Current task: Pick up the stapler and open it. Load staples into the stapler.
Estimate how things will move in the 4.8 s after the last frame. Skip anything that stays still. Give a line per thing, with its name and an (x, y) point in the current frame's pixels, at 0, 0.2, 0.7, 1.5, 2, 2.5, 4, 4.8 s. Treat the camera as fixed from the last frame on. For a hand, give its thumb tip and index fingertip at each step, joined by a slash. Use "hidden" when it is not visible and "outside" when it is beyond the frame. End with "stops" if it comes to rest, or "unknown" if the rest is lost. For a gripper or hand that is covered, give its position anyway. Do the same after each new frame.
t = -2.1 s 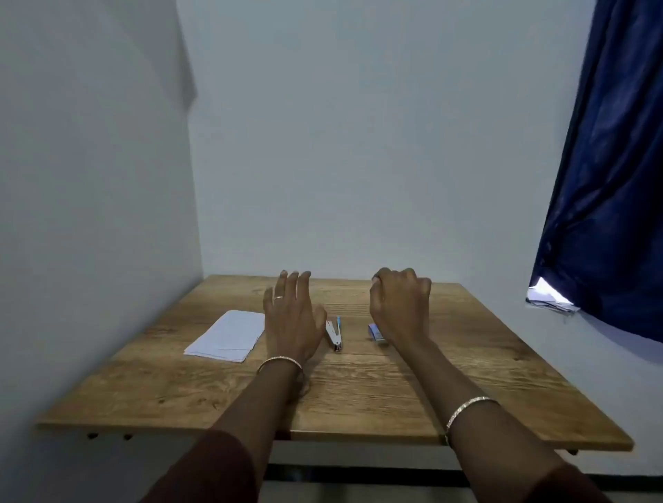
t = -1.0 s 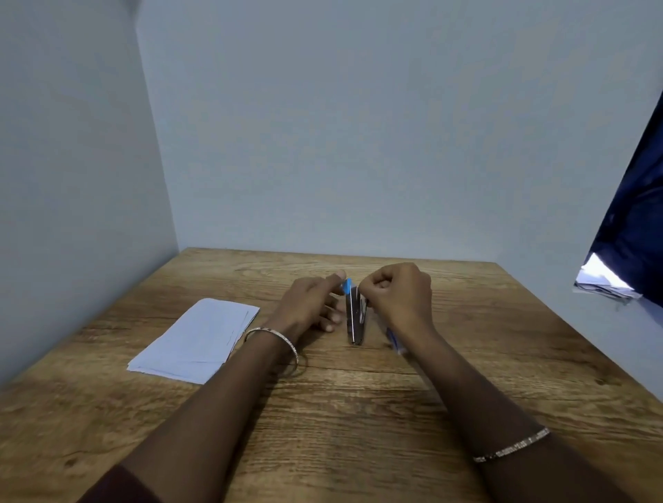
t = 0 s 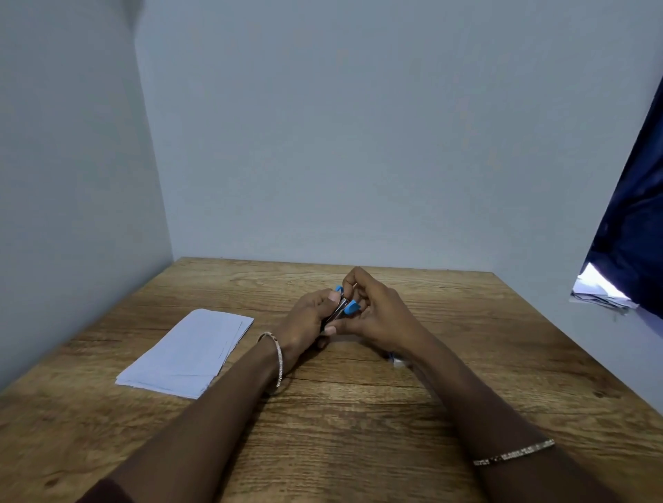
blue and silver stapler: (339, 309) (341, 309) (317, 313) (336, 321) (327, 330) (324, 331) (326, 313) (328, 320)
left hand: (338, 291)/(348, 312) (338, 291)/(350, 312) (296, 269)/(313, 279) (341, 283)/(361, 303) (339, 293)/(349, 303) (333, 291)/(345, 305) (336, 280)/(350, 290) (337, 283)/(349, 293)
right hand: (324, 331)/(347, 298) (326, 331)/(348, 300) (333, 317)/(358, 298) (363, 281)/(366, 269) (342, 289)/(344, 281) (337, 295)/(337, 294) (333, 296)/(352, 287) (334, 289)/(339, 284)

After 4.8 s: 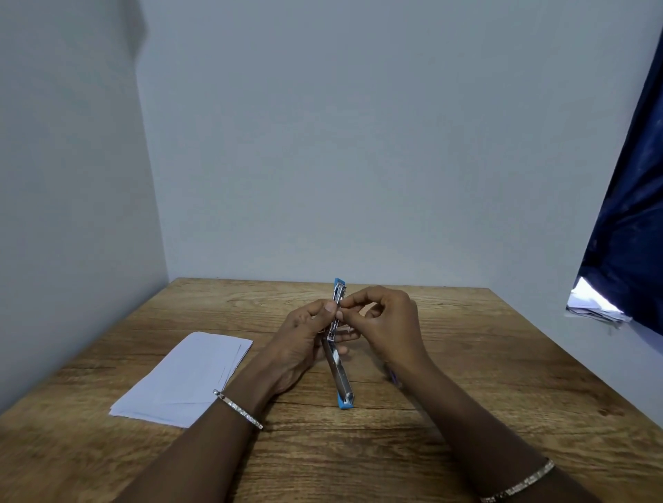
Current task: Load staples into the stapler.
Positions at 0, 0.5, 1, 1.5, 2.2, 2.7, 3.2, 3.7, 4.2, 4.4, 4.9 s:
blue and silver stapler: (330, 341) (330, 340) (330, 341) (330, 343) (319, 339) (317, 345) (316, 347) (316, 359) (315, 356) stops
small blue staple box: (393, 375) (393, 375) (393, 375) (393, 375) (393, 375) (393, 375) (393, 375) (381, 328) (351, 309) (346, 310) (339, 307)
short strip of staples: hidden hidden hidden hidden (370, 327) (365, 345) (379, 348) stops
left hand: (338, 303)/(350, 312) (337, 300)/(351, 310) (338, 300)/(348, 312) (338, 303)/(350, 311) (321, 297)/(336, 305) (322, 295)/(331, 309) (332, 307)/(322, 317) (355, 318)/(353, 317) (345, 308)/(346, 303) (343, 306)/(341, 305) (335, 302)/(327, 309)
right hand: (336, 309)/(341, 304) (336, 323)/(351, 310) (332, 321)/(338, 311) (337, 324)/(345, 320) (371, 327)/(366, 319) (362, 341)/(359, 336) (384, 346)/(393, 343) (371, 351)/(375, 317) (347, 326)/(355, 299) (342, 328)/(351, 304) (355, 324)/(358, 315)

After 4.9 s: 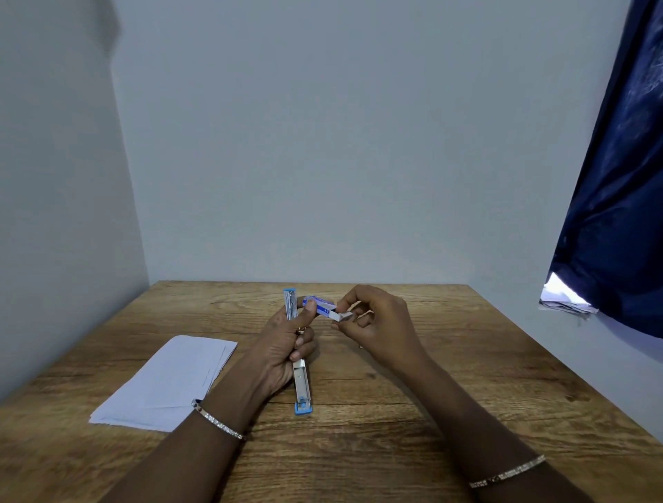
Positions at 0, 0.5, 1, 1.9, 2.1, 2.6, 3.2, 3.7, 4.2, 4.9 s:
small blue staple box: (322, 307) (325, 308) (328, 312) (333, 331) (335, 330) (330, 322) (319, 309) (323, 308) (341, 322) (383, 359)
left hand: (319, 302)/(311, 309) (316, 308)/(310, 305) (317, 308)/(311, 302) (328, 316)/(323, 314) (327, 316)/(323, 315) (319, 312)/(315, 310) (307, 305)/(302, 307) (313, 298)/(313, 296) (338, 318)/(342, 311) (315, 302)/(336, 320)
right hand: (339, 323)/(341, 314) (355, 327)/(346, 322) (364, 319)/(342, 314) (357, 346)/(349, 343) (354, 349)/(353, 343) (362, 312)/(364, 311) (340, 333)/(337, 315) (334, 326)/(337, 312) (337, 344)/(338, 308) (370, 366)/(379, 334)

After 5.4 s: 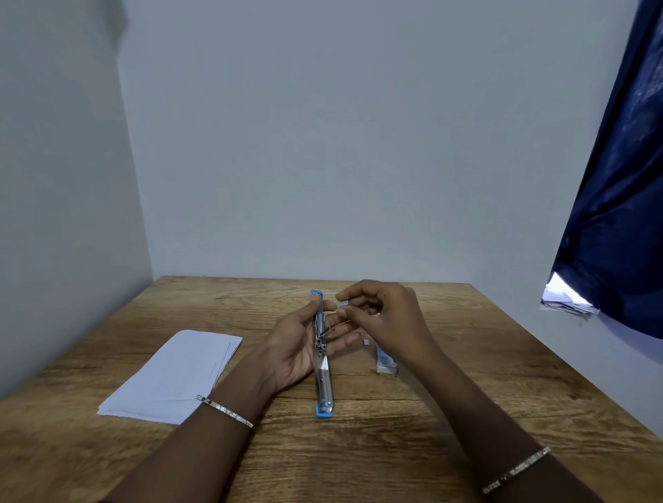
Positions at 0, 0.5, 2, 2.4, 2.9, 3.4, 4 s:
strip of staples: (343, 304) (329, 308) (329, 327) (330, 333) hidden hidden hidden
left hand: (322, 295)/(344, 307) (321, 289)/(336, 298) (327, 295)/(343, 304) (332, 302)/(351, 315) (328, 310)/(357, 322) (324, 300)/(344, 315) (310, 301)/(346, 320)
right hand: (344, 308)/(340, 297) (331, 315)/(333, 306) (333, 326)/(327, 315) (334, 333)/(330, 324) (326, 334)/(316, 327) (339, 326)/(312, 312) (330, 335)/(310, 305)

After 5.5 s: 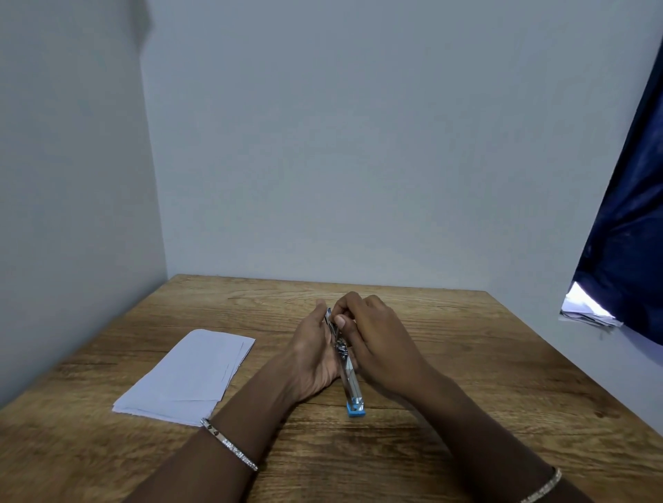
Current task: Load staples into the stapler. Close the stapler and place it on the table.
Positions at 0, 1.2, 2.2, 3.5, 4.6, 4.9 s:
blue and silver stapler: (343, 357) (339, 349) (346, 298) (349, 304) (346, 378) (346, 382)
left hand: (325, 299)/(370, 318) (323, 294)/(359, 317) (350, 278)/(368, 282) (359, 301)/(367, 294) (309, 377)/(319, 368) (311, 398)/(321, 392)
right hand: (339, 316)/(335, 317) (364, 333)/(335, 312) (345, 308)/(354, 277) (343, 324)/(336, 300) (342, 376)/(356, 382) (335, 380)/(342, 364)

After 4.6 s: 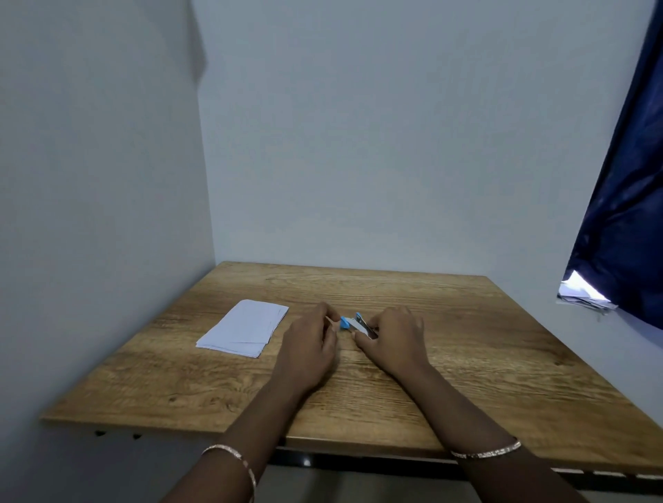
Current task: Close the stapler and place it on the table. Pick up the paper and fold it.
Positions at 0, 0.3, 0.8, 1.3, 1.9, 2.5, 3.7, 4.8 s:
small white paper sheet: (251, 323) (251, 323) (251, 323) (253, 316) (250, 316) (256, 305) (340, 374) (337, 365)
left hand: (332, 325)/(339, 319) (333, 335)/(340, 332) (244, 332)/(247, 323) (251, 332)/(248, 324) (250, 333)/(248, 327) (249, 328)/(248, 325) (330, 379)/(324, 388) (328, 351)/(311, 345)
right hand: (356, 328)/(367, 335) (351, 329)/(356, 320) (283, 316)/(282, 304) (258, 318)/(269, 296) (253, 325)/(268, 306) (257, 321)/(272, 306) (359, 376)/(364, 389) (350, 367)/(360, 352)

